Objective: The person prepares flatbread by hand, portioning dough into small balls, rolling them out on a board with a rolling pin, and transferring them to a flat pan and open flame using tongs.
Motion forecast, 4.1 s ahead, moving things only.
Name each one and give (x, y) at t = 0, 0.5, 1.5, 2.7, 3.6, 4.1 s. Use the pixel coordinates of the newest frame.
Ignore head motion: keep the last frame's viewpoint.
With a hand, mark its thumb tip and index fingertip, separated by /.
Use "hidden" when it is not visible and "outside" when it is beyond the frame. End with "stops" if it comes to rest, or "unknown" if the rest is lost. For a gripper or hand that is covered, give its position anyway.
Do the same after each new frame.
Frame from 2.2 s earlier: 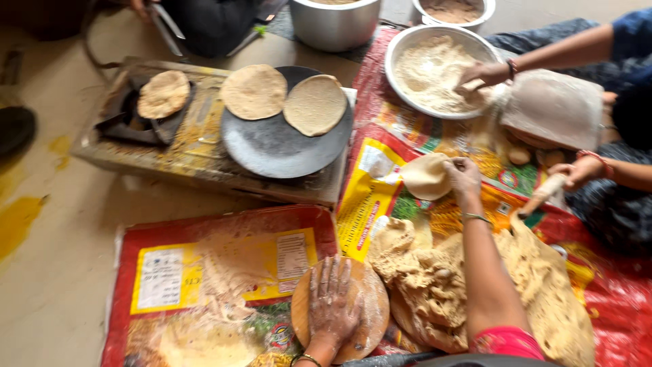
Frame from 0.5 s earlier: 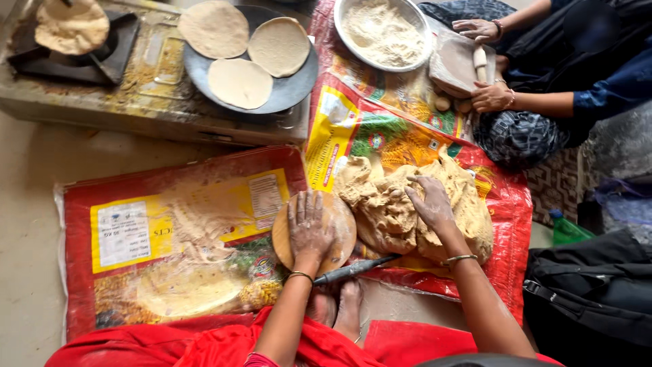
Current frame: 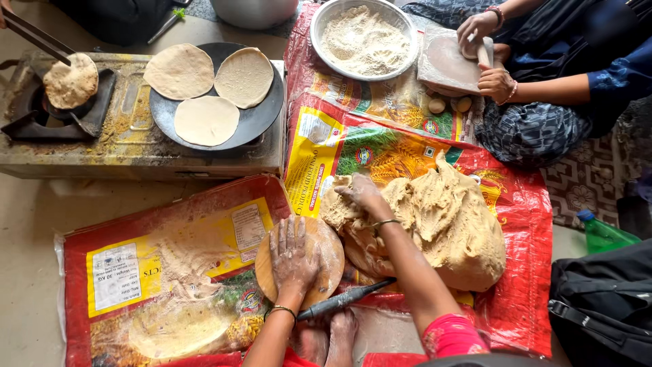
small dough ball: hidden (340, 224) (361, 310) (360, 341) (340, 312) (299, 318)
left hand: (317, 248)/(300, 219) (315, 243)/(299, 215) (337, 259)/(366, 252) (307, 278)/(369, 242) (289, 286)/(329, 248) (255, 270)/(275, 291)
right hand: (336, 190)/(352, 173) (335, 240)/(352, 234) (368, 298)/(353, 241) (357, 346)/(341, 299) (345, 280)/(354, 236) (305, 327)/(304, 314)

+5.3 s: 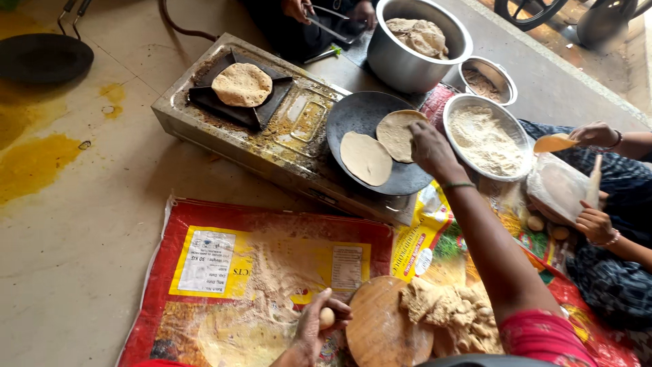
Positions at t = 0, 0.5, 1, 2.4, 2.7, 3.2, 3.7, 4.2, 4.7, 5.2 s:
round flatbread: (366, 158) (366, 158) (366, 158) (399, 141) (404, 124) (402, 138) stops
round flatbread: (400, 135) (397, 123) (375, 105) stops
small dough ball: (326, 317) (324, 315) (319, 307) (331, 313) (333, 311) (351, 320) outside hidden hidden hidden
left hand: (324, 291)/(340, 306) (322, 288)/(338, 304) (318, 282)/(336, 296) (330, 283)/(349, 300) (332, 280)/(351, 296) (346, 287)/(374, 303) (368, 316)/(411, 308) (279, 317)/(317, 301) (172, 314)/(211, 283) (199, 290)/(226, 272)
right hand: (415, 141)/(408, 127) (403, 106)/(409, 102) (391, 124)/(396, 124) (413, 111)/(411, 109) (410, 146)/(405, 149) (419, 247)/(414, 224) outside/(395, 327) (468, 304)/(467, 298) (288, 324)/(305, 284) (287, 297)/(280, 271)

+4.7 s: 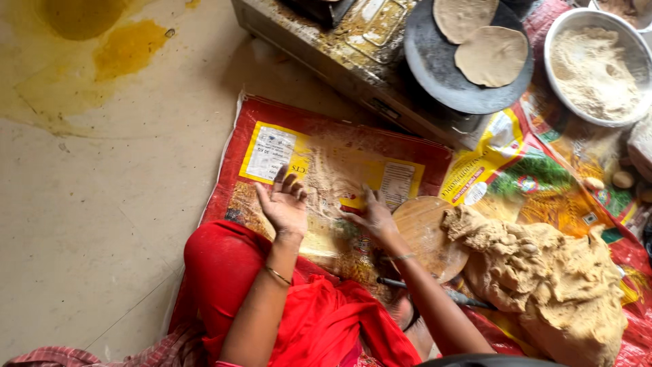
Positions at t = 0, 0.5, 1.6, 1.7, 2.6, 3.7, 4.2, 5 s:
round flatbread: outside outside outside outside outside outside (456, 45) (456, 39)
small dough ball: hidden hidden hidden hidden (446, 272) (375, 215) (384, 211) (385, 212)
left hand: (254, 185)/(284, 168) (274, 173)/(297, 163) (444, 235)/(470, 213) (446, 235)/(471, 215) (454, 237)/(467, 263) (366, 196)/(381, 199) (380, 200)/(390, 198) (380, 199)/(392, 197)
right hand: (344, 217)/(362, 188) (344, 197)/(341, 174) (463, 225)/(469, 224) (460, 230)/(468, 235) (485, 261)/(475, 269) (435, 66)/(434, 61) (430, 51)/(435, 51) (435, 49)/(438, 48)

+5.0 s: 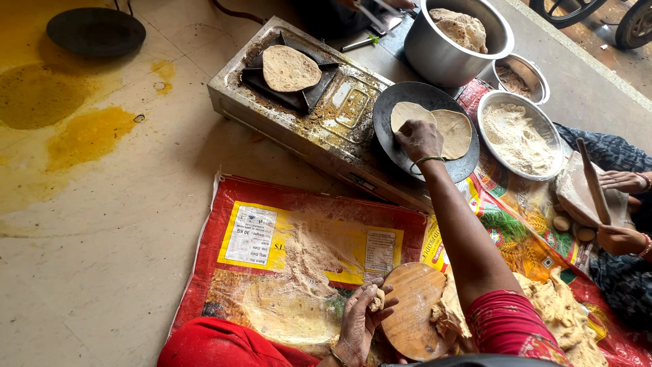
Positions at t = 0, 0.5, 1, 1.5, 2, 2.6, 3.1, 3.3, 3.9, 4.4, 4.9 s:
round flatbread: (452, 134) (452, 134) (452, 134) (440, 130) (453, 113) (434, 109) stops
round flatbread: (411, 118) (401, 134) stops
small dough ball: (376, 300) (378, 299) (366, 298) (376, 307) (377, 313) (376, 318) hidden hidden hidden hidden hidden
left hand: (371, 287)/(380, 281) (372, 287)/(383, 281) (357, 285)/(374, 285) (373, 289)/(385, 296) (376, 290)/(390, 298) (379, 293)/(382, 310) (386, 283)/(397, 293) (397, 285)/(398, 282) (445, 317)/(441, 286) (460, 324)/(470, 304) (475, 343)/(480, 301)
right hand: (399, 133)/(401, 132) (394, 149)/(395, 148) (409, 164)/(410, 161) (450, 121)/(458, 101) (461, 93)/(464, 95) (459, 115)/(462, 114) (421, 174)/(419, 165) (386, 310)/(371, 262) outside/(451, 326) outside/(517, 320) outside/(495, 318)

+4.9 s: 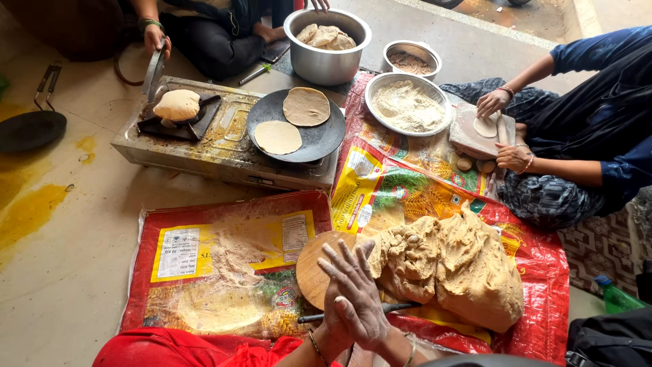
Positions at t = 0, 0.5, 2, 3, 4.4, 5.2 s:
large mound of dough: (451, 265) (451, 265) (451, 265) (452, 261) (453, 267) (435, 251)
fist-sized chunk of dough: hidden hidden hidden hidden (417, 293) (389, 252)
left hand: (336, 279)/(352, 247) (272, 260)/(325, 250) (157, 294)/(186, 259) (355, 293)/(333, 238) (332, 266)/(301, 248) (330, 269)/(303, 247)
right hand: (340, 295)/(324, 251) (321, 313)/(314, 296) (246, 274)/(237, 262) (388, 270)/(375, 235) (435, 284)/(430, 279) (415, 251)/(414, 240)

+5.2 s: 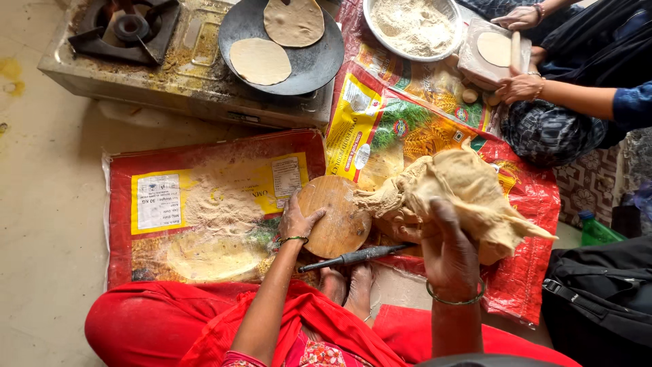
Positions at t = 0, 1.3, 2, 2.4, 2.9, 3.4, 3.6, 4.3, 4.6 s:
round flatbread: (496, 49) (496, 49) (496, 49) (496, 49) (496, 49) (496, 49) (496, 49) (313, 31) (306, 24)
fist-sized chunk of dough: (392, 199) (327, 230) (327, 230) (323, 224) (323, 224) (339, 216) (333, 217) hidden hidden
left hand: (324, 213)/(295, 190) (306, 218)/(295, 199) (295, 222)/(290, 211) (330, 234)/(315, 210) (319, 241)/(313, 216) (316, 213)/(315, 201) (310, 200)/(304, 183) (318, 210)/(320, 205) (316, 205)/(317, 203)
right hand: (436, 206)/(431, 192) (394, 172)/(404, 152) (412, 182)/(414, 182) (331, 223)/(333, 201) (329, 214)/(336, 207) (344, 147)/(353, 142) (321, 74)/(327, 71) outside outside

